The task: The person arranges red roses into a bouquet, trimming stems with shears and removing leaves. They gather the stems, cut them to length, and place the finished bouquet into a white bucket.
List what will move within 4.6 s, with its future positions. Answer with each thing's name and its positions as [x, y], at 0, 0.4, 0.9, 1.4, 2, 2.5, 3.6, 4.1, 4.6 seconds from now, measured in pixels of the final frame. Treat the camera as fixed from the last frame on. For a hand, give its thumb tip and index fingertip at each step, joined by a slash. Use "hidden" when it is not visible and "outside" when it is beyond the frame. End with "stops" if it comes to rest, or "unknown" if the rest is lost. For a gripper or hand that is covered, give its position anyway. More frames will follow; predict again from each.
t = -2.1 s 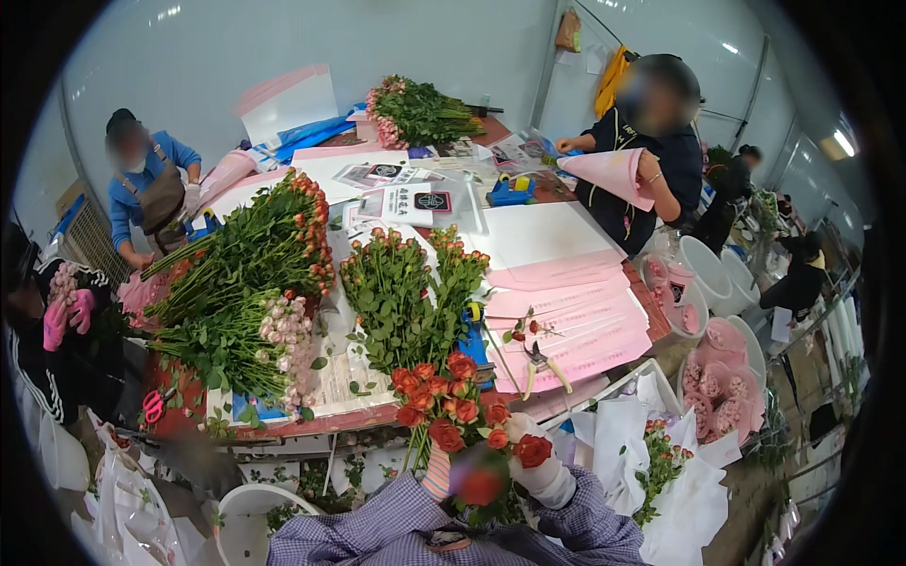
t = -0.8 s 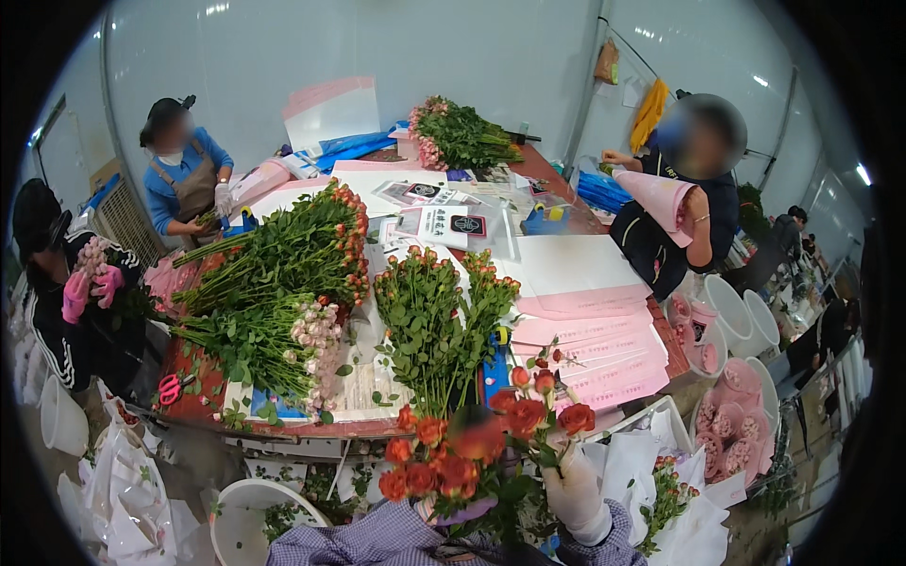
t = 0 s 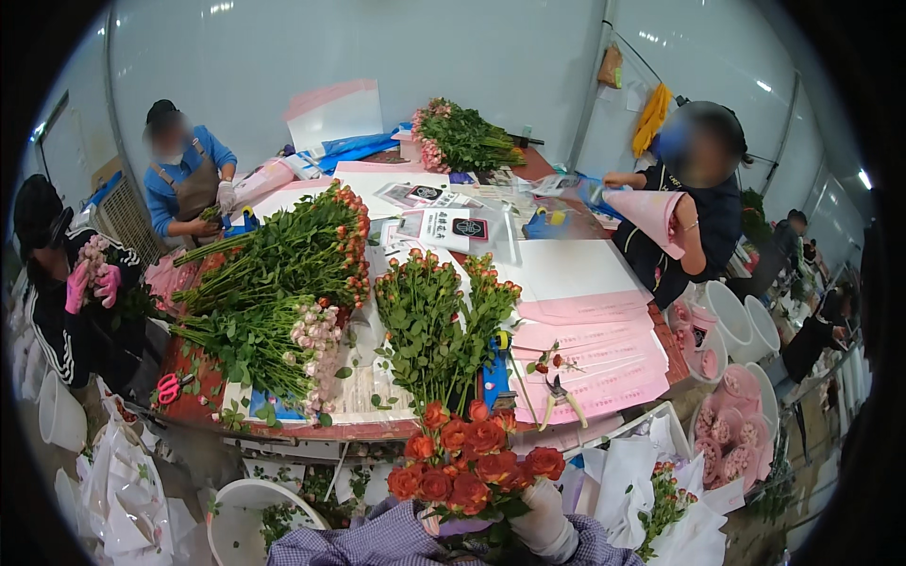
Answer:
bouquet of red roses: [464, 470] [422, 446] [326, 458] [310, 443] [313, 442] [302, 447] [421, 426] [406, 437] [408, 471]
red spray rose stem: hidden hidden [476, 309] [481, 287] [475, 248] [470, 286] [504, 465] [494, 475] [488, 454]
left hand: [500, 498]/[504, 469] [466, 494]/[476, 470] [350, 470]/[366, 463] [332, 462]/[337, 475] [326, 447]/[332, 452] [322, 457]/[333, 452] [457, 458]/[475, 466] [444, 481]/[466, 469] [443, 493]/[459, 462]
right hand: [497, 502]/[496, 477] [477, 491]/[475, 460] [460, 367]/[460, 368] [478, 312]/[479, 317] [469, 295]/[481, 294] [487, 357]/[480, 351] [518, 457]/[509, 435] [511, 464]/[505, 443] [513, 497]/[506, 484]

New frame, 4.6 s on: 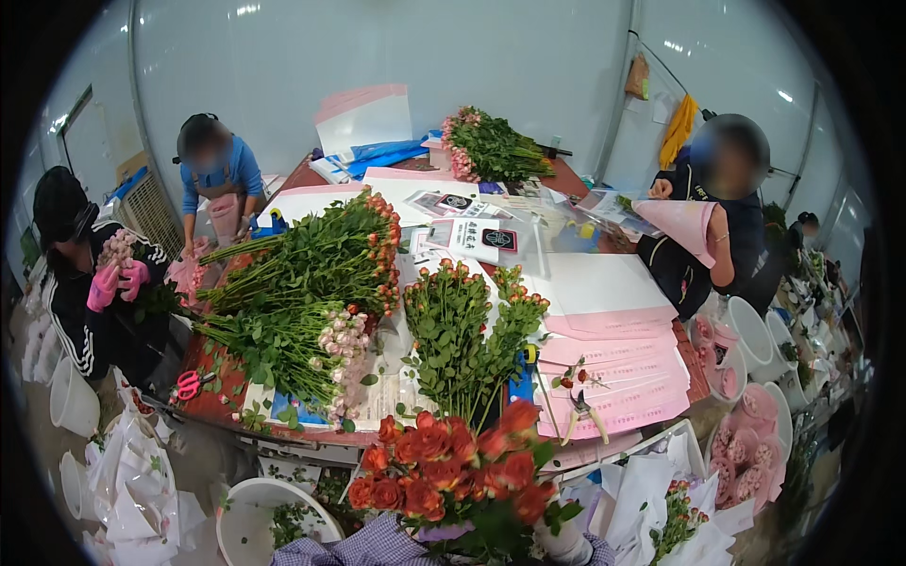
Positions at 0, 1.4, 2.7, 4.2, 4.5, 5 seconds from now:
bouquet of red roses: [432, 481] [345, 468] [386, 450] [459, 455] [453, 454] [430, 463]
red spray rose stem: hidden [513, 331] [531, 297] [552, 502] [519, 496] [475, 481]
left hand: [465, 504]/[482, 474] [371, 493]/[383, 483] [399, 475]/[419, 468] [482, 493]/[502, 490] [478, 492]/[492, 484] [450, 501]/[453, 486]
right hand: [534, 511]/[528, 497] [485, 377]/[492, 377] [531, 399]/[537, 366] [549, 505]/[521, 486] [522, 502]/[487, 477] [568, 420]/[599, 405]

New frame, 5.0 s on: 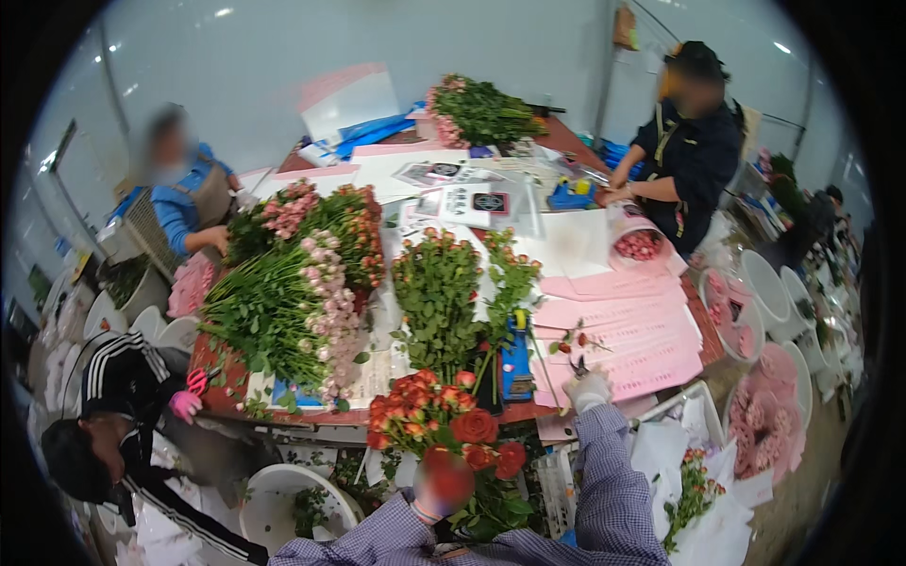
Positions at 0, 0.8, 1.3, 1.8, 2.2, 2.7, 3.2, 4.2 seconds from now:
bouquet of red roses: [428, 439] [475, 404] [477, 406] [477, 408] [490, 406] [492, 410] [494, 408] [478, 418]
red spray rose stem: [474, 456] [524, 338] [541, 340] [531, 336] [549, 330] [556, 355] [557, 346] [539, 401]
pruning shears with cream handles: [580, 374] [571, 431] [565, 421] [556, 417] [554, 420] [565, 438] [569, 431] [603, 371]
left hand: [450, 477]/[452, 461] [497, 416]/[508, 407] [508, 422]/[514, 407] [508, 424]/[508, 414] [512, 421]/[504, 406] [487, 423]/[498, 415] [508, 423]/[502, 409] [495, 441]/[503, 432]
right hand: [570, 387]/[603, 370] [580, 452]/[594, 403] [577, 439]/[594, 387] [567, 439]/[582, 391] [550, 442]/[574, 413] [558, 459]/[588, 421] [570, 450]/[596, 406] [597, 390]/[610, 378]

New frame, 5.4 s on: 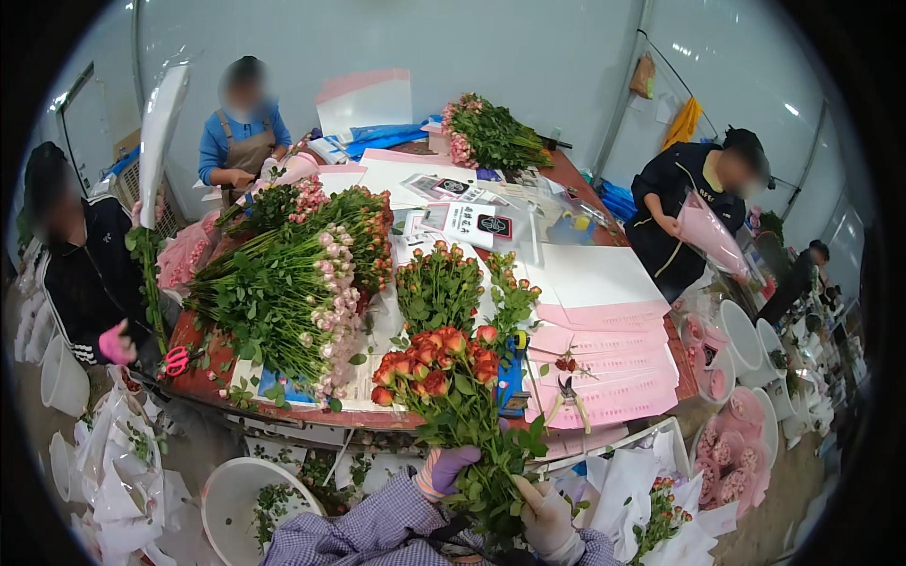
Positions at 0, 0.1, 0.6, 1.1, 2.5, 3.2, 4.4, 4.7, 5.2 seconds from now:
bouquet of red roses: [456, 410] [464, 410] [410, 389] [380, 396] [347, 403] [331, 433] [390, 401] [430, 421] [449, 423]
red spray rose stem: [510, 300] [510, 300] [510, 300] [510, 300] [510, 300] [501, 318] [584, 410] [569, 434] [544, 441]
left hand: [477, 451]/[496, 422] [491, 444]/[503, 423] [399, 361]/[414, 349] [335, 382]/[352, 363] [313, 360]/[331, 352] [329, 427]/[337, 421] [414, 438]/[410, 430] [452, 458]/[462, 450] [477, 454]/[500, 454]
right hand: [527, 504]/[517, 480] [518, 505]/[510, 478] [525, 517]/[524, 494] [497, 523]/[495, 510] [474, 520]/[474, 508] [476, 422]/[486, 413] [560, 445]/[571, 416] [560, 451]/[568, 420] [534, 458]/[532, 428]

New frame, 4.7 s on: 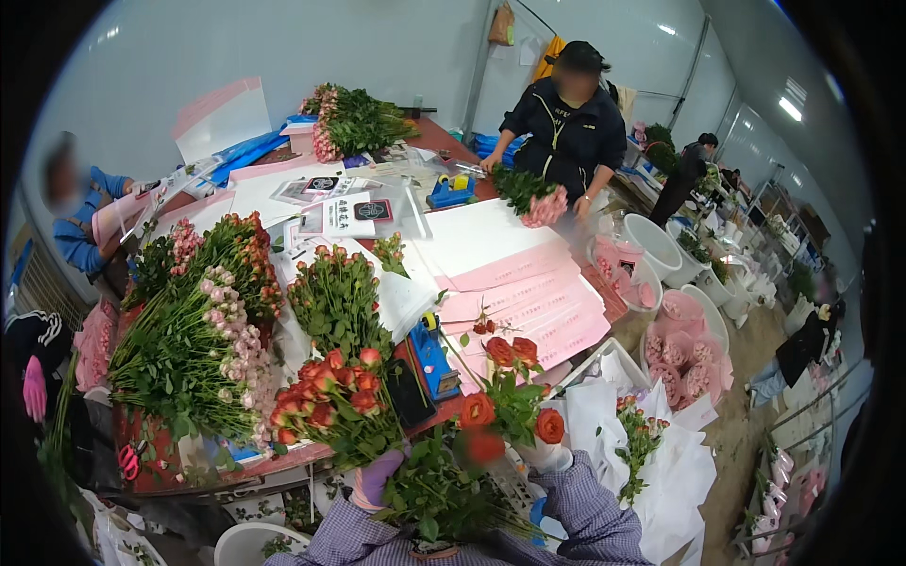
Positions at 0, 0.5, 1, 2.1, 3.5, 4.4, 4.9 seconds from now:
bouquet of red roses: [368, 439] [384, 438] [378, 440] [359, 440] [292, 519] [284, 498] [332, 481]
red spray rose stem: [510, 403] [494, 420] [485, 437] [472, 469] hidden hidden hidden
red spray rose stem: hidden hidden hidden hidden [351, 313] [407, 301] [459, 347]
left hand: [405, 466]/[412, 454] [425, 459]/[448, 448] [427, 477]/[437, 452] [386, 467]/[401, 458] [333, 524]/[336, 520] [332, 512]/[327, 504] [380, 508]/[384, 500]
right hand: [507, 423]/[503, 389] [484, 438]/[469, 410] [474, 445]/[459, 424] [471, 453]/[463, 431] [357, 361]/[361, 358] [434, 373]/[427, 371] [481, 413]/[459, 391]

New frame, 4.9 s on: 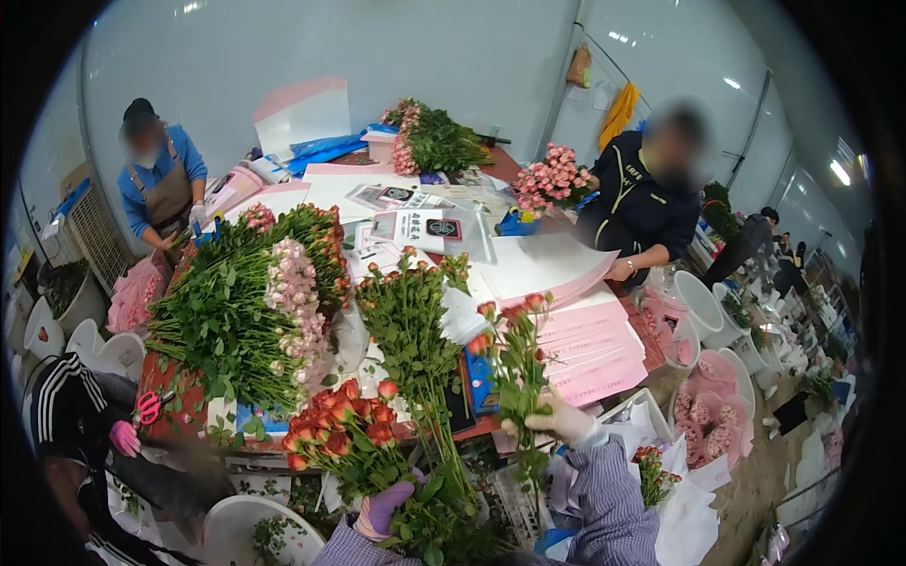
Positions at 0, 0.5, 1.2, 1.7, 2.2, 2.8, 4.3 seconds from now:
bouquet of red roses: [371, 464] [415, 460] [417, 456] [411, 459] [413, 461] [405, 459] [351, 459]
red spray rose stem: [517, 361] [670, 295] [547, 454] [538, 456] [541, 458] [581, 426] [489, 294]
left hand: [411, 498]/[417, 490] [448, 504]/[448, 477] [457, 497]/[438, 490] [455, 498]/[443, 490] [458, 499]/[450, 491] [450, 493]/[442, 486] [387, 495]/[388, 484]
right hand: [526, 423]/[508, 402] [652, 376]/[639, 357] [529, 493]/[514, 473] [536, 470]/[523, 447] [548, 454]/[542, 428] [585, 447]/[582, 430] [495, 375]/[494, 348]

